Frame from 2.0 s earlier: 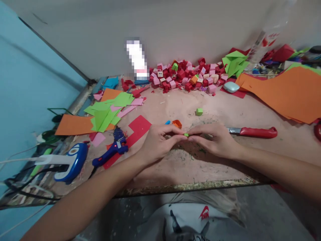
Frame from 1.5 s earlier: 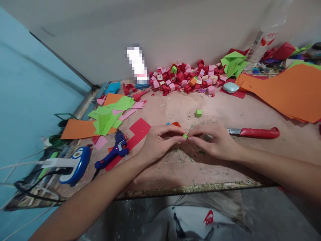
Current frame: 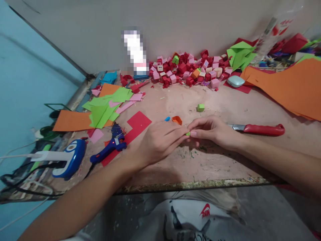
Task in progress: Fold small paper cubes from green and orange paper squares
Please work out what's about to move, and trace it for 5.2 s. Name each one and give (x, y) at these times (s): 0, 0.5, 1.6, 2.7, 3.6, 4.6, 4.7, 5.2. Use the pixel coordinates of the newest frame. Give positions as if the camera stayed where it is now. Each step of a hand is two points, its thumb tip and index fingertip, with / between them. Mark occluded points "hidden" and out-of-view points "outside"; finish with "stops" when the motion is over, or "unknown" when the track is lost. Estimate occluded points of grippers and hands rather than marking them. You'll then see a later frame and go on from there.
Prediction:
left hand: (185, 139)/(191, 135) (190, 136)/(196, 129) (185, 133)/(190, 134) (188, 138)/(191, 133) (196, 144)/(188, 137) (193, 143)/(188, 141) stops

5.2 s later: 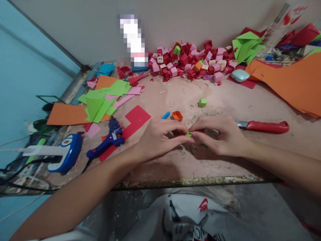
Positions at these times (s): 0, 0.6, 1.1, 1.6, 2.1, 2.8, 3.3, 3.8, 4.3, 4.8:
green accordion-folded paper spring: (189, 135) (188, 133) (187, 130) (188, 131) (188, 128) (188, 127) (189, 127) (189, 126) stops
left hand: (195, 140)/(189, 139) (193, 139)/(186, 137) (194, 135)/(188, 132) (193, 136)/(192, 131) (192, 134)/(192, 126) (195, 132)/(188, 128) (195, 133)/(189, 127) (193, 130)/(190, 124) (186, 126)/(190, 122) (188, 127)/(190, 125)
right hand: (194, 134)/(188, 137) (192, 134)/(189, 138) (193, 134)/(188, 135) (194, 134)/(192, 137) (193, 131)/(192, 135) (191, 131)/(192, 134) (191, 130)/(192, 133) (191, 129)/(192, 132) (190, 129)/(187, 128) (189, 129)/(188, 128)

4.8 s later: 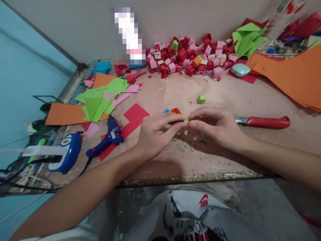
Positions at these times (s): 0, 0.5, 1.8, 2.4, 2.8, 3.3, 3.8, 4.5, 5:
green accordion-folded paper spring: (187, 121) (187, 124) (188, 125) (186, 119) (185, 124) (186, 125) (196, 108) (185, 107) (179, 107)
small open orange paper cube: (176, 111) (176, 111) (176, 111) (176, 111) (176, 111) (176, 111) (176, 111) (177, 115) (185, 119)
left hand: (186, 124)/(188, 122) (192, 131)/(186, 126) (192, 129)/(183, 125) (192, 127)/(180, 123) (192, 130)/(183, 126) (193, 132)/(186, 128) (168, 102)/(166, 102) (179, 120)/(174, 113) (180, 124)/(186, 116)
right hand: (187, 126)/(186, 125) (189, 121)/(188, 122) (190, 120)/(186, 118) (191, 117)/(189, 115) (188, 124)/(185, 122) (188, 129)/(188, 124) (194, 111)/(196, 105) (194, 122)/(188, 121) (187, 120)/(186, 122)

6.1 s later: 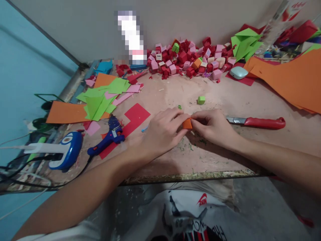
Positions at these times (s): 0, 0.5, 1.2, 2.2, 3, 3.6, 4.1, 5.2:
small open orange paper cube: (187, 124) (187, 124) (184, 119) (186, 115) (187, 116) (186, 117) (186, 117) (184, 130)
left hand: (186, 127)/(189, 119) (184, 127)/(189, 119) (183, 124)/(187, 116) (185, 122)/(191, 109) (186, 123)/(193, 109) (186, 123)/(191, 111) (185, 124)/(192, 111) (160, 91)/(164, 88)
right hand: (194, 123)/(189, 129) (193, 124)/(193, 133) (189, 119)/(190, 128) (191, 116)/(184, 114) (189, 118)/(186, 115) (189, 118)/(186, 115) (189, 118)/(185, 114) (183, 129)/(181, 128)

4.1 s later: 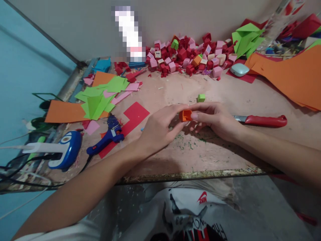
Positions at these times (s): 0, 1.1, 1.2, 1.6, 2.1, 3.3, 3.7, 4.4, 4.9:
green accordion-folded paper spring: (178, 107) (178, 107) (178, 107) (177, 110) (182, 104) (140, 147) (140, 152) stops
small open orange paper cube: (186, 116) (184, 129) stops
dark blue hot glue gun: (111, 135) (111, 135) (111, 135) (111, 135) (111, 135) (71, 152) (104, 169) (111, 167) (109, 168)
left hand: (185, 122)/(192, 110) (159, 89)/(163, 86) (156, 87)/(160, 85) (147, 85)/(152, 83) (41, 48)/(40, 29) (79, 165)/(96, 147) (113, 176)/(120, 167) (118, 177)/(128, 162) (118, 177)/(128, 163)
right hand: (189, 116)/(184, 112) (183, 127)/(180, 127) (184, 122)/(181, 123) (182, 110)/(175, 112) (184, 107)/(185, 109) (143, 151)/(148, 149) (142, 151)/(142, 149) (141, 152)/(141, 152) (142, 153)/(141, 152)

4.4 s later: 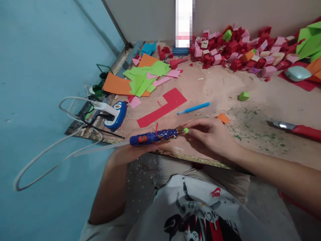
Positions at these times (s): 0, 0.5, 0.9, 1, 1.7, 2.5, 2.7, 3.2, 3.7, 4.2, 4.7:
green accordion-folded paper spring: (186, 131) (186, 130) (187, 131) (187, 130) (188, 130) (243, 102) (257, 100) (258, 99) (265, 106) (231, 120) (220, 124)
small open orange paper cube: (224, 118) (224, 118) (224, 118) (224, 118) (224, 118) (224, 118) (224, 118) (225, 121) (216, 127) (218, 132) (220, 133)
dark blue hot glue gun: (154, 137) (155, 136) (154, 136) (155, 136) (155, 135) (152, 114) stops
left hand: (160, 146)/(165, 137) (161, 146)/(168, 138) (160, 145)/(166, 137) (160, 146)/(166, 137) (161, 144)/(168, 137) (149, 121)/(153, 112) (149, 118)/(150, 105) (216, 128)/(228, 119) (220, 132)/(222, 128) (216, 143)/(218, 132) (218, 140)/(214, 134)
right hand: (184, 131)/(182, 131) (185, 131)/(182, 131) (185, 131)/(183, 131) (185, 131)/(183, 131) (187, 131)/(184, 130) (243, 102)/(242, 99) (258, 100)/(263, 98) (262, 109)/(259, 102) (265, 108)/(264, 105) (246, 123)/(240, 126) (232, 133)/(224, 131)

